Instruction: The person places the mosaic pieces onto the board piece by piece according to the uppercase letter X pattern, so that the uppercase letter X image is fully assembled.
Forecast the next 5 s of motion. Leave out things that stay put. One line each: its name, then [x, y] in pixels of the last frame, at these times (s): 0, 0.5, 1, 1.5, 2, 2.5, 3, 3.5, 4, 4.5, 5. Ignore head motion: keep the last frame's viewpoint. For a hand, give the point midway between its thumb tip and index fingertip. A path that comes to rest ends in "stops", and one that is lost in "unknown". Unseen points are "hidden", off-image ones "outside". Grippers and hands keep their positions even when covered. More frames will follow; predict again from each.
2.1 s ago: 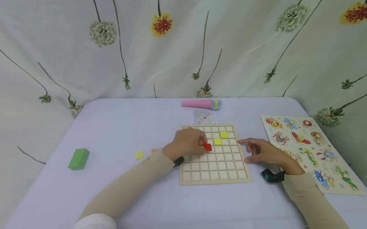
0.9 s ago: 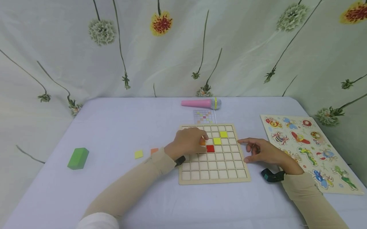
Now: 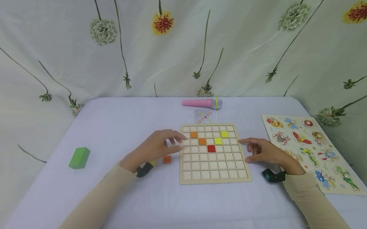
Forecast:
yellow square tile: [140, 154] [140, 154] [140, 154] [140, 154] [140, 154] [143, 150] [150, 142] [163, 141] [177, 144] [189, 147] [198, 151]
left hand: [175, 144] [156, 143] [138, 143] [129, 151] [131, 153] [133, 151] [141, 144] [154, 144] [168, 146] [181, 149] [189, 153]

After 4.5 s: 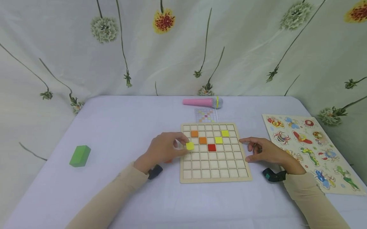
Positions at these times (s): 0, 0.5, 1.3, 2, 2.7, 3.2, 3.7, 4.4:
yellow square tile: [190, 146] [198, 150] [204, 155] stops
orange square tile: [156, 150] [156, 150] [156, 150] [156, 150] [156, 150] [156, 150] [156, 150] [159, 143]
left hand: [181, 148] [189, 152] [193, 156] [193, 155] [173, 145] [155, 143] [147, 147] [149, 144]

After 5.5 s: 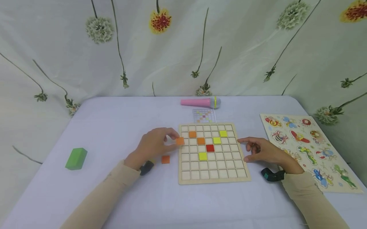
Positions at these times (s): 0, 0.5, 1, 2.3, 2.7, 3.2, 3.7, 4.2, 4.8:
orange square tile: [180, 141] [194, 144] [209, 147] [220, 155] stops
left hand: [171, 143] [185, 146] [199, 148] [209, 155] [207, 155] [193, 154] [175, 152] [163, 146] [158, 156]

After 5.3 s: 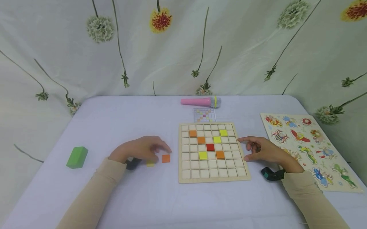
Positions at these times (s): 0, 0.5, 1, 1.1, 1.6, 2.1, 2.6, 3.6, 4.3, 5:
yellow square tile: [151, 164] [151, 164] [151, 161] [151, 160] [158, 147] [173, 146] [189, 157] [196, 164] stops
left hand: [156, 156] [143, 159] [142, 160] [142, 159] [148, 148] [164, 148] [180, 159] [186, 165] [166, 153] [156, 156]

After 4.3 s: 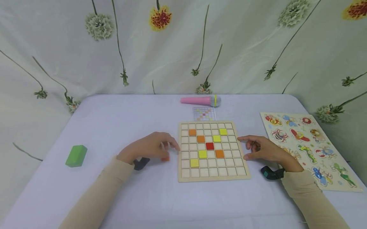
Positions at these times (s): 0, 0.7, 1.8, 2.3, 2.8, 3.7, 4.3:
orange square tile: [165, 159] [165, 159] [169, 153] [182, 149] [201, 152] [227, 160] [230, 162]
left hand: [166, 152] [156, 155] [159, 153] [172, 150] [191, 153] [216, 161] [217, 163]

